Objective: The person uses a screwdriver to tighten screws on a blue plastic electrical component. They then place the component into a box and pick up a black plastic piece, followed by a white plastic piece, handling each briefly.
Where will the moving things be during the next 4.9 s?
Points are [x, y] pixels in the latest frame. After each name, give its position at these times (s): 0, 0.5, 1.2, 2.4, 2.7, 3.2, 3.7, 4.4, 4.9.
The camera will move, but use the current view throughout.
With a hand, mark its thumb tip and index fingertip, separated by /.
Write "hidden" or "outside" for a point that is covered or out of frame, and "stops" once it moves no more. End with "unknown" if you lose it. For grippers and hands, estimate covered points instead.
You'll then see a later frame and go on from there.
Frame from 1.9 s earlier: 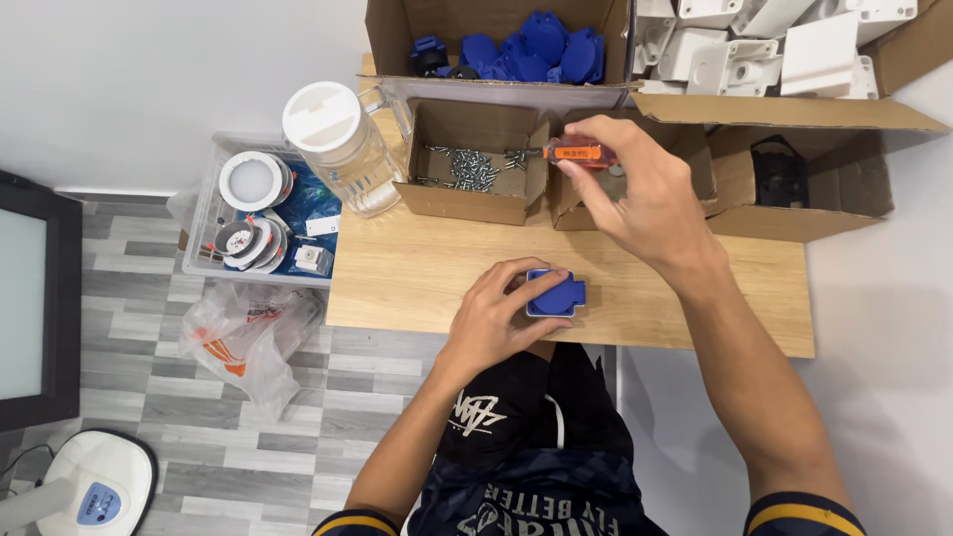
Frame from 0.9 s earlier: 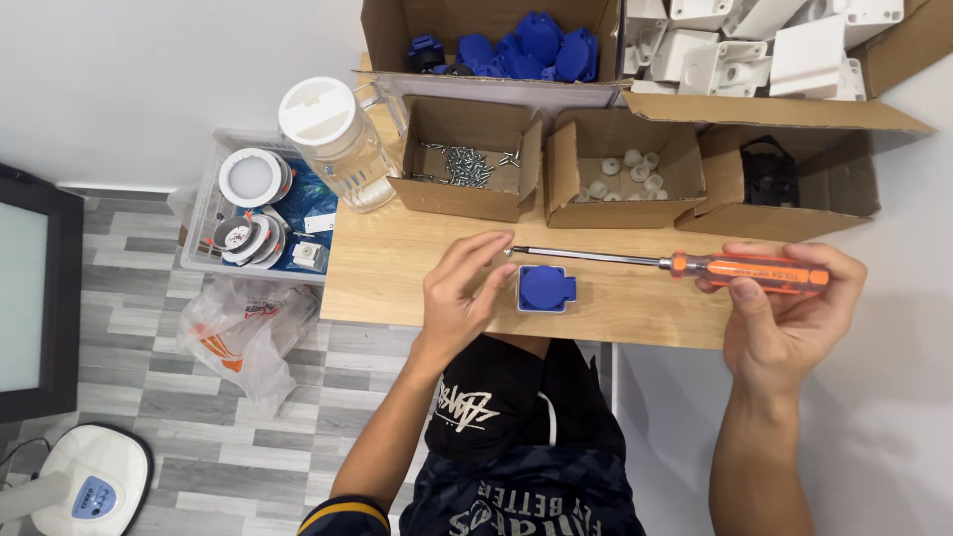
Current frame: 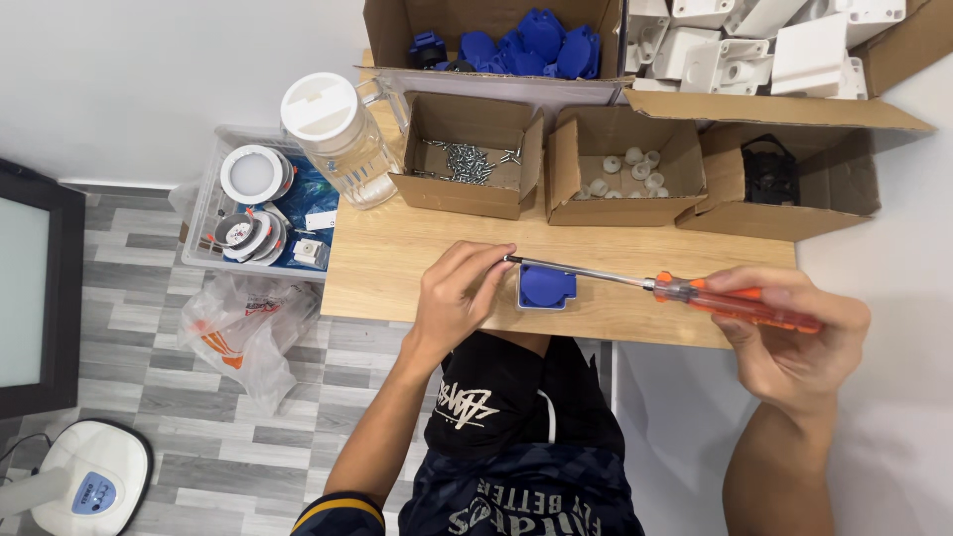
orange-handled screwdriver: [677, 289] [701, 271] [671, 202] [630, 197] [617, 196] [630, 204] [605, 202] [612, 206] [608, 210]
small silver screw: [508, 258] [532, 277] [581, 269] [568, 267] stops
left hand: [508, 262]/[512, 248] [527, 281]/[535, 272] [578, 323]/[573, 262] [572, 324]/[565, 265] stops
right hand: [727, 315]/[782, 297] [750, 292]/[840, 247] [670, 218]/[739, 123] [555, 190]/[641, 118] [573, 197]/[599, 127] [591, 213]/[615, 120] [572, 204]/[588, 131] [559, 176]/[628, 117] [612, 229]/[600, 132]

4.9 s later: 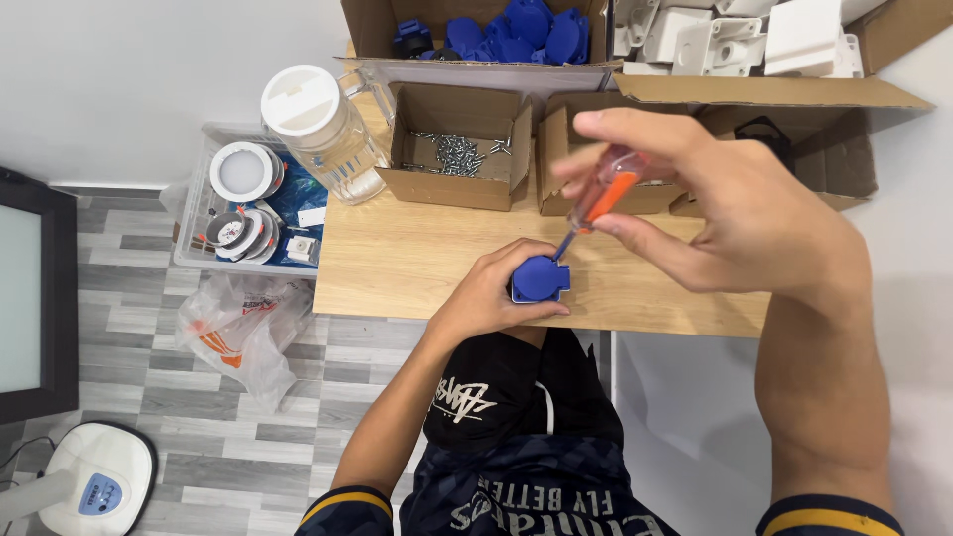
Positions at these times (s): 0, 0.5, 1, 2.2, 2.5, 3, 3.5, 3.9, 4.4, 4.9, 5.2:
right hand: [601, 220]/[584, 120] [556, 164]/[597, 118] [601, 220]/[590, 125] [576, 226]/[590, 130] [522, 216]/[585, 139] [604, 233]/[591, 153] [542, 194]/[576, 135] [587, 227]/[575, 129] [547, 214]/[590, 126] [595, 227]/[589, 141] [581, 243]/[607, 133]

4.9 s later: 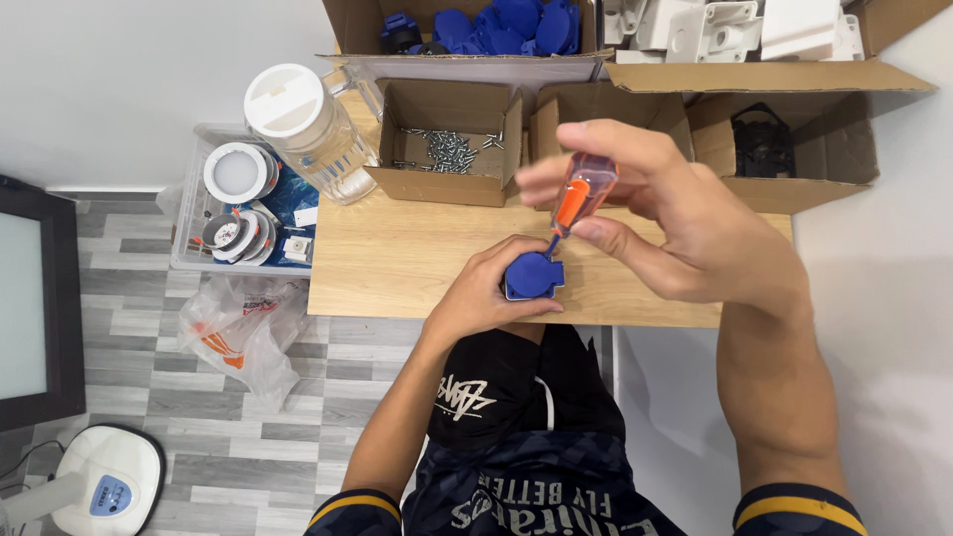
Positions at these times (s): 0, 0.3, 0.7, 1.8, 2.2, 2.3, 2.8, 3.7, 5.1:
orange-handled screwdriver: [573, 203] [579, 201] [597, 190] [642, 196] [643, 208] [648, 202] [642, 269] [557, 153] [673, 355]
left hand: [561, 311]/[551, 250] [561, 311]/[551, 251] [576, 299]/[550, 246] [504, 258]/[503, 223] [478, 246]/[488, 238] [489, 250]/[495, 237] [500, 258]/[501, 245] [501, 241]/[496, 229] [510, 357]/[511, 340]
right hand: [582, 223]/[571, 135] [570, 239]/[592, 125] [551, 198]/[598, 159] [662, 205]/[724, 145] [672, 215]/[718, 161] [682, 205]/[729, 154] [667, 303]/[672, 244] [567, 166]/[582, 140] [729, 364]/[722, 341]

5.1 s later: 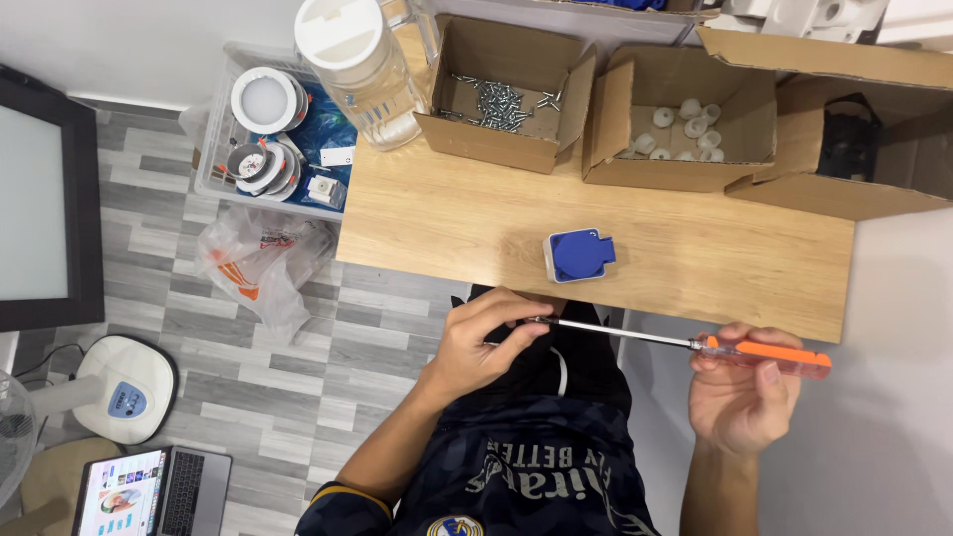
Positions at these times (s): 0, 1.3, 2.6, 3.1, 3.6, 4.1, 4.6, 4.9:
orange-handled screwdriver: [706, 345] [768, 356] [719, 218] [716, 229] [720, 239] [724, 230] [718, 223] [720, 219]
blue-lidded socket on white base: [579, 255] [579, 255] [590, 273] stops
small silver screw: [542, 319] [579, 330] [625, 236] [632, 237] [640, 238] stops
left hand: [544, 327]/[547, 311] [557, 299]/[550, 261] [634, 305]/[641, 246] [633, 306]/[635, 250] stops
right hand: [764, 363]/[760, 338] [848, 383]/[853, 345] [709, 248]/[826, 125] [656, 189]/[752, 171] [734, 253]/[764, 176] [677, 176]/[760, 162] [715, 250]/[755, 147] [651, 201]/[784, 117]

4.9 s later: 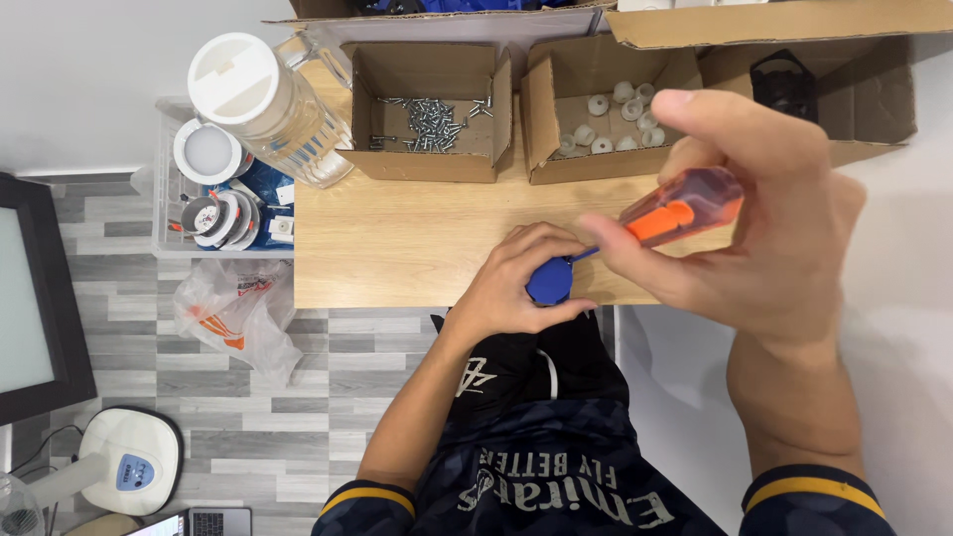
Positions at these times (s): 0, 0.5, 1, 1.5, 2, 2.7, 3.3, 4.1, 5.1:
orange-handled screwdriver: [646, 223] [644, 205] [630, 230] [636, 223] [650, 254] [643, 268] [637, 237] [631, 221] [607, 249]
right hand: [579, 212]/[684, 113] [632, 242]/[668, 105] [587, 239]/[629, 140] [652, 238]/[643, 146] [575, 242]/[646, 164] [702, 273]/[644, 245] [575, 208]/[667, 206] [596, 222]/[605, 157] [601, 261]/[602, 182]

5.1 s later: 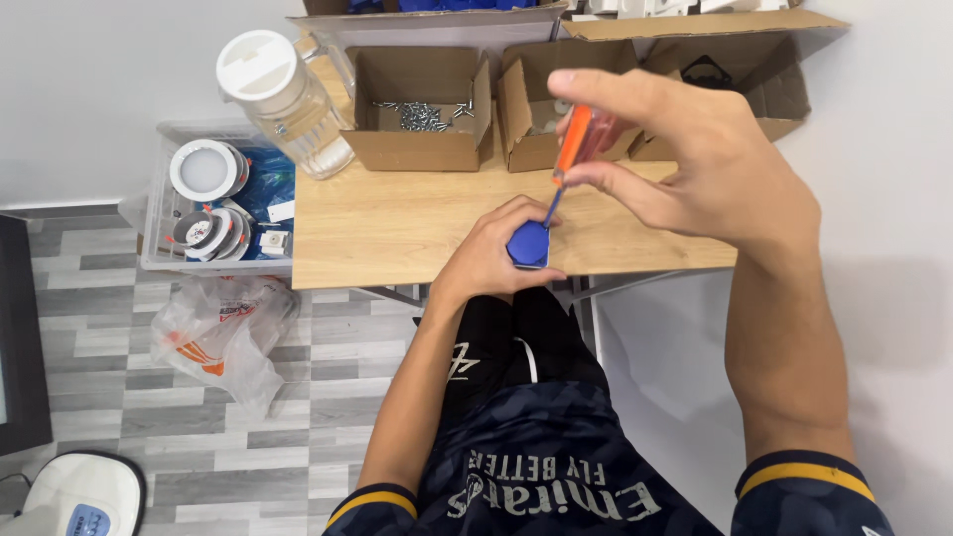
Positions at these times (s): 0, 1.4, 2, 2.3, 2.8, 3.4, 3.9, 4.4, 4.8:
orange-handled screwdriver: [570, 155] [584, 155] [601, 161] [635, 127] [550, 89] [508, 112] [630, 158] [656, 250] [637, 256]
blue-lidded socket on white base: [529, 244] [530, 239] [522, 232] [522, 233] [520, 209] stops
small silver screw: hidden hidden hidden hidden hidden hidden [479, 121] [518, 246] [490, 247]
left hand: [567, 277]/[558, 226] [565, 249]/[546, 213] [563, 243]/[518, 198] [562, 242]/[513, 202] [563, 229]/[517, 169] [556, 227]/[514, 168] [510, 221]/[488, 184] [503, 235]/[486, 203] [488, 238]/[488, 227]
right hand: [567, 174]/[562, 89] [546, 170]/[578, 86] [575, 185]/[623, 117] [608, 148]/[672, 82] [568, 115]/[590, 79] [517, 126]/[536, 97] [682, 170]/[713, 155] [718, 247]/[713, 236] [700, 251]/[697, 237]

